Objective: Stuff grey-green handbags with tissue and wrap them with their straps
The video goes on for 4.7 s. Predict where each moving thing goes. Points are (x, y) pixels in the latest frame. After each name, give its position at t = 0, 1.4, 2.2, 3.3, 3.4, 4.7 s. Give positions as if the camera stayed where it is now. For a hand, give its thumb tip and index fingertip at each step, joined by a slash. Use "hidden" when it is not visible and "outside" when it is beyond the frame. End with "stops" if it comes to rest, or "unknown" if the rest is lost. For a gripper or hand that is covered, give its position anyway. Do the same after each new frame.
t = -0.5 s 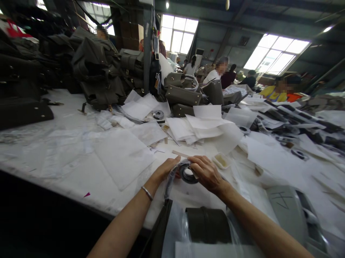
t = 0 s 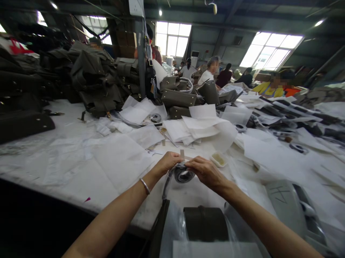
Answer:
coiled plastic-wrapped strap: (184, 173) (188, 174) (188, 175) (186, 181) stops
left hand: (185, 161)/(180, 163) (190, 173)/(186, 169) (187, 169)/(186, 164) (183, 173)/(185, 171) stops
right hand: (189, 168)/(184, 167) (188, 167)/(190, 168) (192, 170)/(187, 170) (281, 194)/(277, 191) (316, 209)/(309, 206) outside

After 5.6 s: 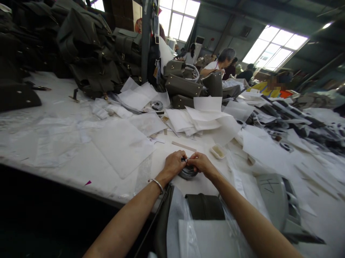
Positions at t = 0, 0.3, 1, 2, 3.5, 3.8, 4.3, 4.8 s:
small clear plastic sleeve: hidden hidden hidden hidden (152, 142) (156, 142) (161, 141) (175, 163)
left hand: (187, 162)/(187, 160) (187, 162)/(186, 158) (177, 154)/(178, 150) (167, 149)/(169, 149) (162, 139)/(158, 141) (166, 137)/(165, 135) (166, 134)/(167, 130) (186, 150)/(187, 144)
right hand: (187, 160)/(191, 160) (187, 162)/(191, 162) (186, 159)/(186, 159) (184, 163)/(183, 157) (184, 163)/(183, 156) (184, 163)/(183, 157) (184, 162)/(183, 156) (179, 161)/(177, 160)

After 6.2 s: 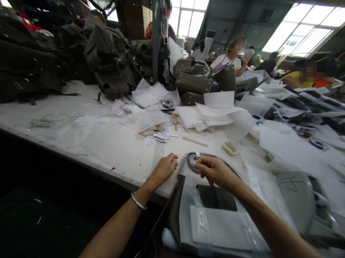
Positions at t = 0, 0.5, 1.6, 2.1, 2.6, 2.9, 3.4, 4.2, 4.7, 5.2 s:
small clear plastic sleeve: (196, 170) hidden (181, 167) (182, 169) (183, 168) (175, 170) (176, 169) (180, 167) (178, 169) hidden
left hand: (177, 161)/(179, 160) (185, 167)/(188, 165) (176, 162)/(175, 164) (177, 167)/(175, 166) (174, 162)/(172, 161) (177, 160)/(176, 160) (178, 161)/(178, 162) (178, 161)/(177, 166) (174, 165)/(175, 168) (179, 156)/(173, 158)
right hand: (194, 166)/(199, 172) (185, 168)/(183, 171) (188, 171)/(183, 165) (184, 162)/(185, 165) (189, 158)/(189, 162) (179, 171)/(181, 170) (176, 173)/(177, 167) (185, 165)/(181, 166) (229, 245)/outside (251, 257)/(232, 244)

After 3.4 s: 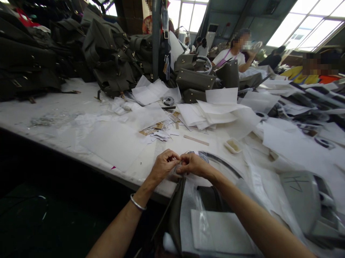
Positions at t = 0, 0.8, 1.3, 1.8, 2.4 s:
grey-green handbag wrapped in tissue: (211, 215) (211, 215) (211, 215) (219, 217) (240, 213)
coiled plastic-wrapped strap: (194, 156) (194, 156) (194, 156) (194, 156) (210, 152)
left hand: (179, 160)/(179, 161) (179, 160)/(178, 165) (175, 164)/(176, 168) (180, 155)/(174, 157) (199, 152)/(195, 148)
right hand: (177, 172)/(178, 166) (186, 164)/(183, 165) (232, 248)/outside (254, 257)/(234, 244) (293, 257)/(267, 234)

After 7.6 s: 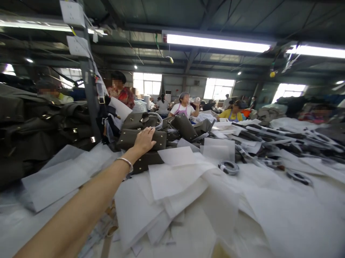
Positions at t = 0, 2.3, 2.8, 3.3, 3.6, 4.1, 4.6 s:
grey-green handbag with gold studs: (141, 140) (141, 140) (138, 138) (102, 165) hidden hidden hidden
left hand: (158, 139)/(157, 130) (150, 144)/(150, 133) (142, 134)/(140, 136) (96, 170)/(108, 160) unknown

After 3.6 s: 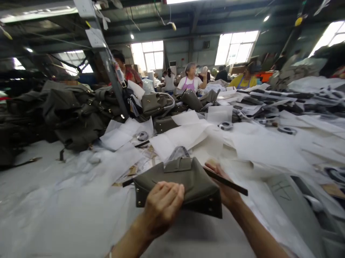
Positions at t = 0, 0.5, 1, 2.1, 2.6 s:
grey-green handbag with gold studs: (179, 186) (183, 203) (187, 204) (190, 219) (185, 219)
left hand: (182, 201)/(188, 191) (171, 224)/(170, 193) (164, 206)/(163, 210) (176, 237)/(180, 234) (168, 238)/(178, 218)
right hand: (216, 166)/(203, 168) (211, 241)/(201, 206) (239, 201)/(231, 193) outside/(191, 226) (225, 251)/(194, 220)

